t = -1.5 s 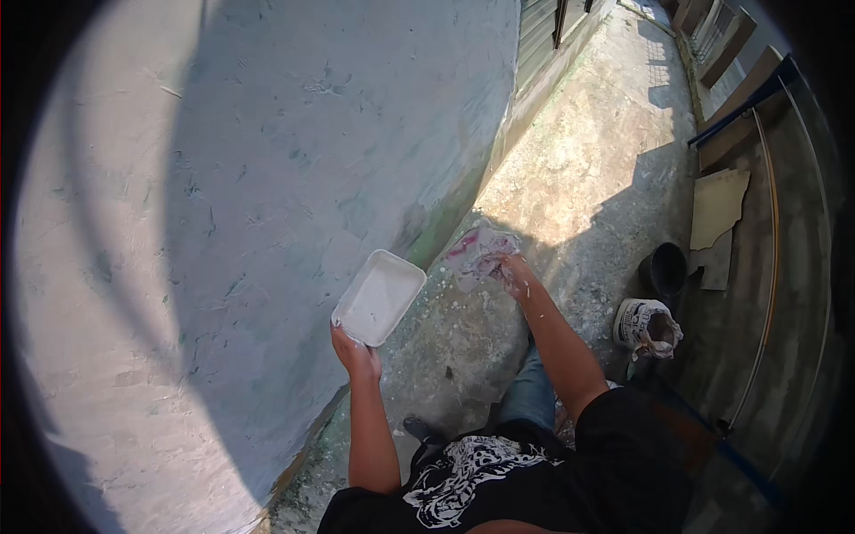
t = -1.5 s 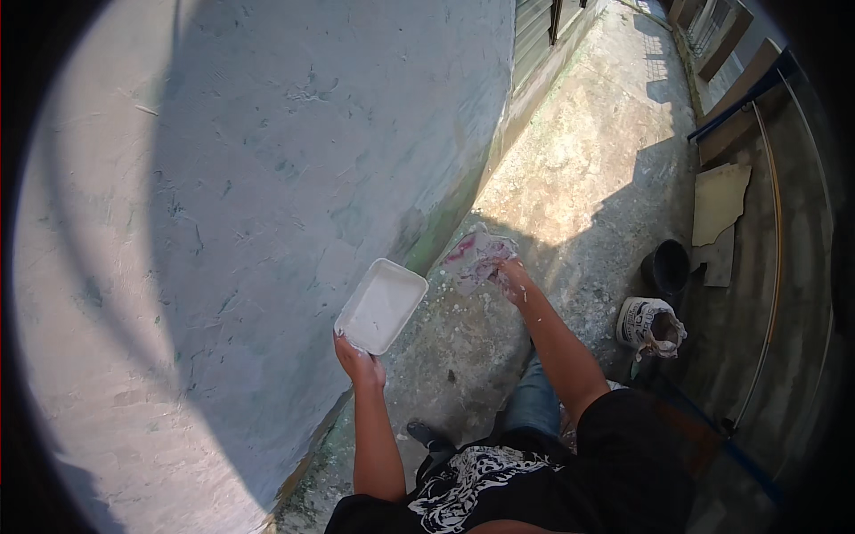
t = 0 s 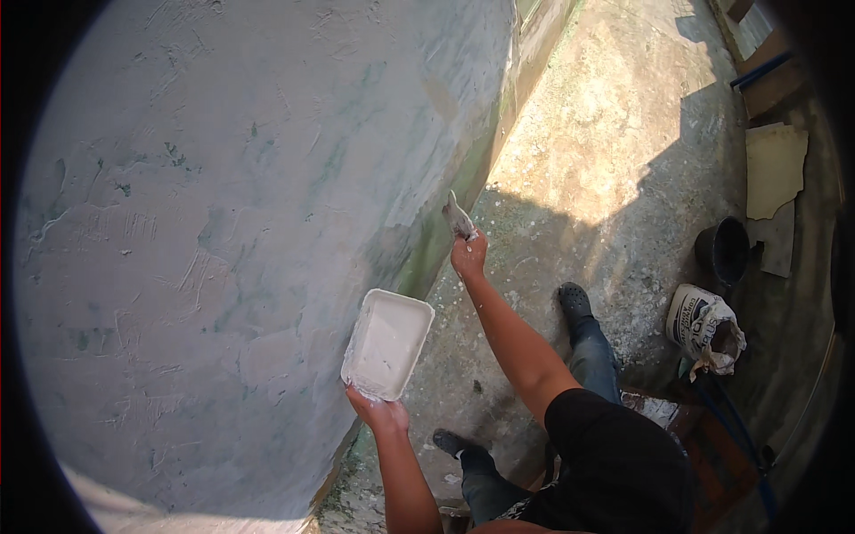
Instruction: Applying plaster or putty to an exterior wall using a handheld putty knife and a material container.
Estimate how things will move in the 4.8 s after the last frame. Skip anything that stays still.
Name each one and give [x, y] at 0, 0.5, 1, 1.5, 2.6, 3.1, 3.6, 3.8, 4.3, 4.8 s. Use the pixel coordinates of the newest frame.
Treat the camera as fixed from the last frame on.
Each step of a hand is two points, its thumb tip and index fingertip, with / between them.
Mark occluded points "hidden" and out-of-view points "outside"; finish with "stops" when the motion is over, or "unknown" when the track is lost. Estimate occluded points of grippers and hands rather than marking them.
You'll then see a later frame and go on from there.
white rectangular plastic putty tray: hidden [387, 335] [372, 349] hidden [390, 331] [388, 332] [370, 348] [364, 354] [368, 357] [373, 359]
wide plaster-covered putty knife: [460, 218] [437, 246] [416, 247] [408, 249] [422, 204] [466, 210] [438, 196] [404, 240] [409, 226] [464, 192]
right hand: [457, 235]/[455, 220] [442, 264]/[437, 254] [428, 271]/[423, 257] [419, 268]/[414, 255] [422, 238]/[421, 226] [462, 202]/[458, 202] [435, 220]/[438, 208] [414, 258]/[412, 246] [417, 256]/[415, 238] [466, 211]/[463, 196]

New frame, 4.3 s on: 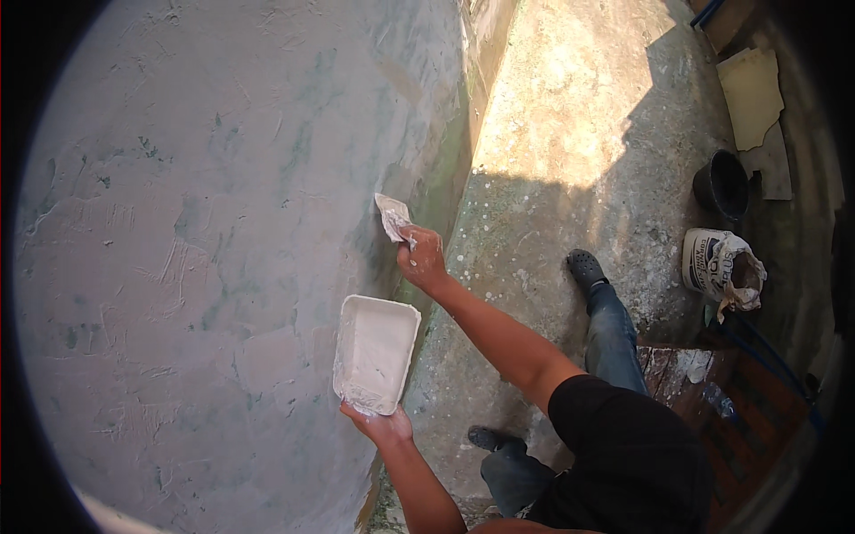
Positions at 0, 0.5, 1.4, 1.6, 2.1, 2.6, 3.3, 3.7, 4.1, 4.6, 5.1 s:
white rectangular plastic putty tray: [375, 357] [380, 359] [327, 377] [277, 453] outside outside outside [744, 244] [824, 302] [732, 514] outside
wide plaster-covered putty knife: [393, 218] [443, 177] [372, 192] [268, 289] outside outside [776, 414] [837, 266] hidden hidden hidden
right hand: [407, 246]/[401, 228] [449, 195]/[443, 182] [413, 209]/[404, 177] [329, 311]/[305, 251] outside outside unknown

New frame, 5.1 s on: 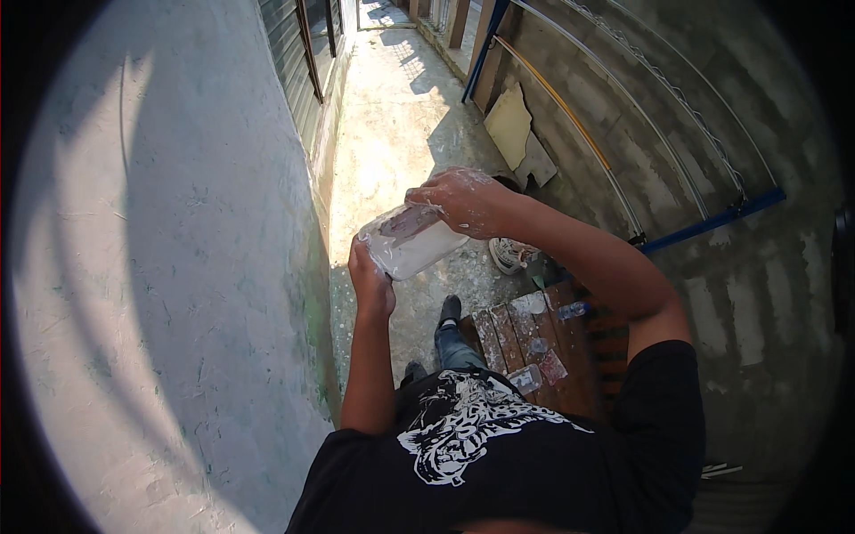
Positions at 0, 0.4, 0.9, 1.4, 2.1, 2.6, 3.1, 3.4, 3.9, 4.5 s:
white rectangular plastic putty tray: [413, 236] [396, 237] [391, 246] [383, 203] [344, 179] [319, 179] [326, 191] [324, 203] [335, 234] [332, 276]
wide plaster-covered putty knife: [412, 220] [394, 233] [380, 243] [393, 160] [383, 141] [347, 145] [350, 130] [355, 136] [339, 191] [326, 229]
left hand: [362, 241]/[377, 227] [347, 245]/[361, 232] [337, 245]/[355, 236] [337, 206]/[352, 197] [307, 196]/[317, 187] [285, 199]/[290, 188] [294, 212]/[300, 203] [303, 224]/[307, 218] [320, 245]/[321, 244] [316, 285]/[317, 288]
right hand: [442, 213]/[414, 197] [423, 241]/[394, 223] [411, 231]/[379, 223] [401, 149]/[386, 143] [390, 127]/[380, 131] [353, 133]/[344, 138] [364, 120]/[356, 122] [366, 133]/[362, 130] [342, 191]/[340, 188] [332, 228]/[329, 225]

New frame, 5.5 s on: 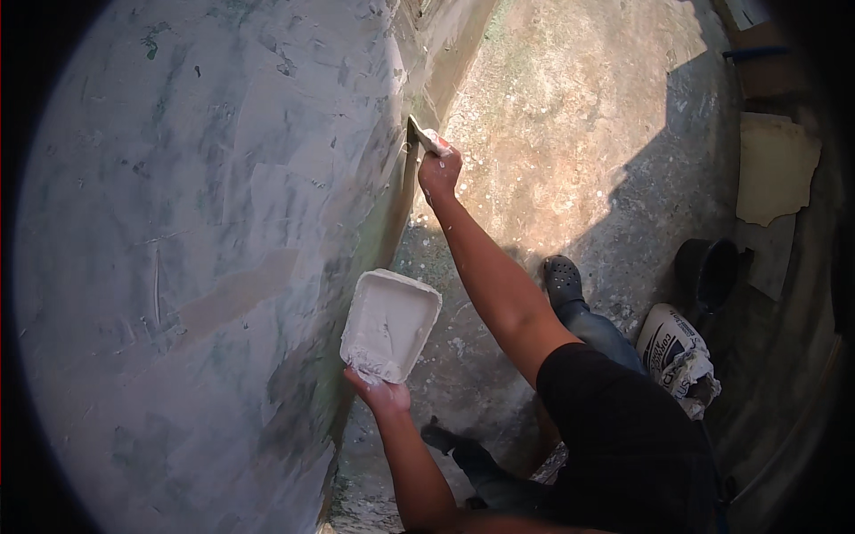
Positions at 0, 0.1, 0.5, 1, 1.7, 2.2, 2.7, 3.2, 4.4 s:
white rectangular plastic putty tray: [390, 326] [389, 337] [383, 353] [370, 359] [373, 353] [366, 370] [376, 381] [394, 349] [380, 347]
wide plaster-covered putty knife: [426, 136] [406, 186] [428, 163] [416, 190] [423, 163] [371, 281] [376, 187] [446, 145] [369, 271]
left hand: [343, 366]/[353, 341] [346, 368]/[358, 342] [339, 388]/[350, 362] [329, 395]/[339, 369] [331, 394]/[342, 364] [327, 405]/[337, 378] [333, 412]/[343, 385] [347, 386]/[357, 358] [343, 388]/[350, 361]
right hand: [429, 159]/[424, 145] [423, 193]/[415, 175] [425, 186]/[422, 176] [417, 216]/[413, 203] [422, 193]/[419, 183] [387, 295]/[385, 284] [381, 213]/[383, 195] [447, 158]/[445, 145] [377, 285]/[368, 278]

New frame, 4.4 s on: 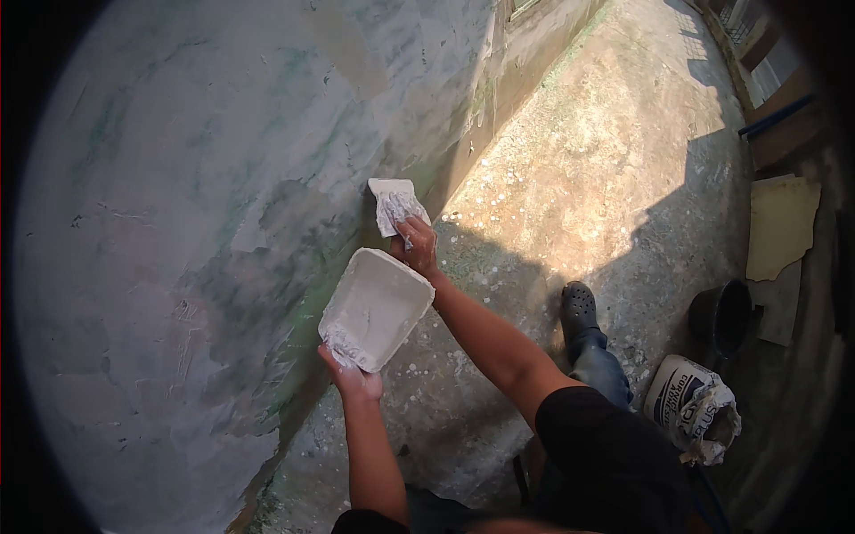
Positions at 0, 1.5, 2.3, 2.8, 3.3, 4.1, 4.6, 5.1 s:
white rectangular plastic putty tray: [377, 308] [329, 337] [348, 358] [306, 378] [308, 382] [311, 389] [315, 395] [302, 401]
wide plaster-covered putty knife: [398, 207] [390, 232] [458, 157] [366, 269] [347, 273] [360, 288] [368, 249] [410, 181]
left hand: [316, 343]/[335, 319] [278, 354]/[303, 330] [277, 376]/[300, 352] [260, 396]/[278, 374] unknown
right hand: [401, 227]/[395, 215] [402, 247]/[401, 237] [459, 175]/[459, 158] [389, 275]/[385, 263] [344, 303]/[347, 289] [378, 300]/[374, 285] [369, 276]/[373, 261] [412, 209]/[414, 193]

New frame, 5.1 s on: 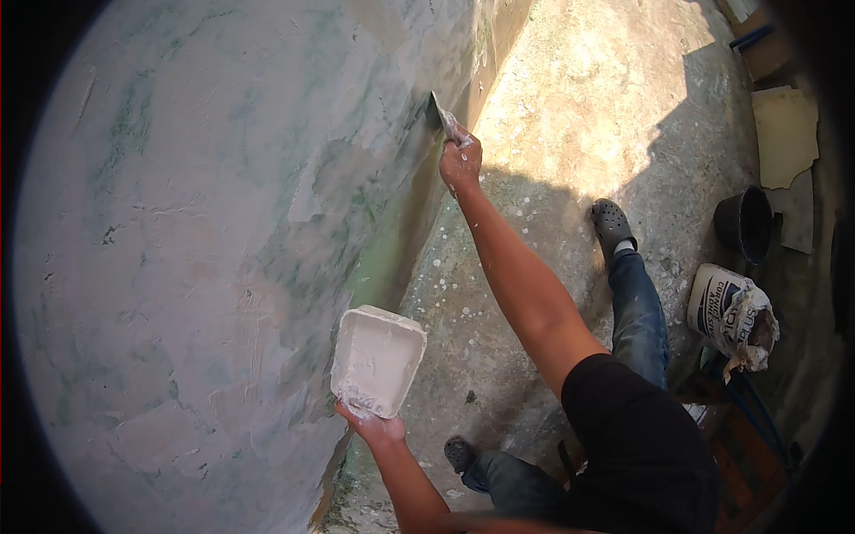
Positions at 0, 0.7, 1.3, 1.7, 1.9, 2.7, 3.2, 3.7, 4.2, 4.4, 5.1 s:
white rectangular plastic putty tray: [378, 360] [379, 377] [374, 416] [359, 402] [345, 409] [356, 404] [355, 398] [351, 408] [366, 415] [360, 419] outside
wide plaster-covered putty knife: [446, 120] [453, 176] [451, 174] [383, 263] [403, 253] [440, 152] [408, 236] [369, 266] [421, 147] [371, 271] hidden
left hand: [337, 394]/[348, 366] [343, 415]/[351, 390] [342, 451]/[347, 427] [334, 432]/[342, 405] [319, 444]/[325, 416] [330, 439]/[336, 412] [323, 435]/[332, 407] [321, 440]/[330, 410] [327, 455]/[335, 426] [324, 459]/[332, 430] outside
right hand: [454, 146]/[451, 131] [453, 204]/[452, 195] [454, 208]/[449, 188] [412, 274]/[406, 263] [418, 272]/[409, 256] [453, 174]/[455, 158] [421, 250]/[411, 227] [391, 286]/[382, 274] [427, 174]/[423, 155] [391, 286]/[382, 268] unknown

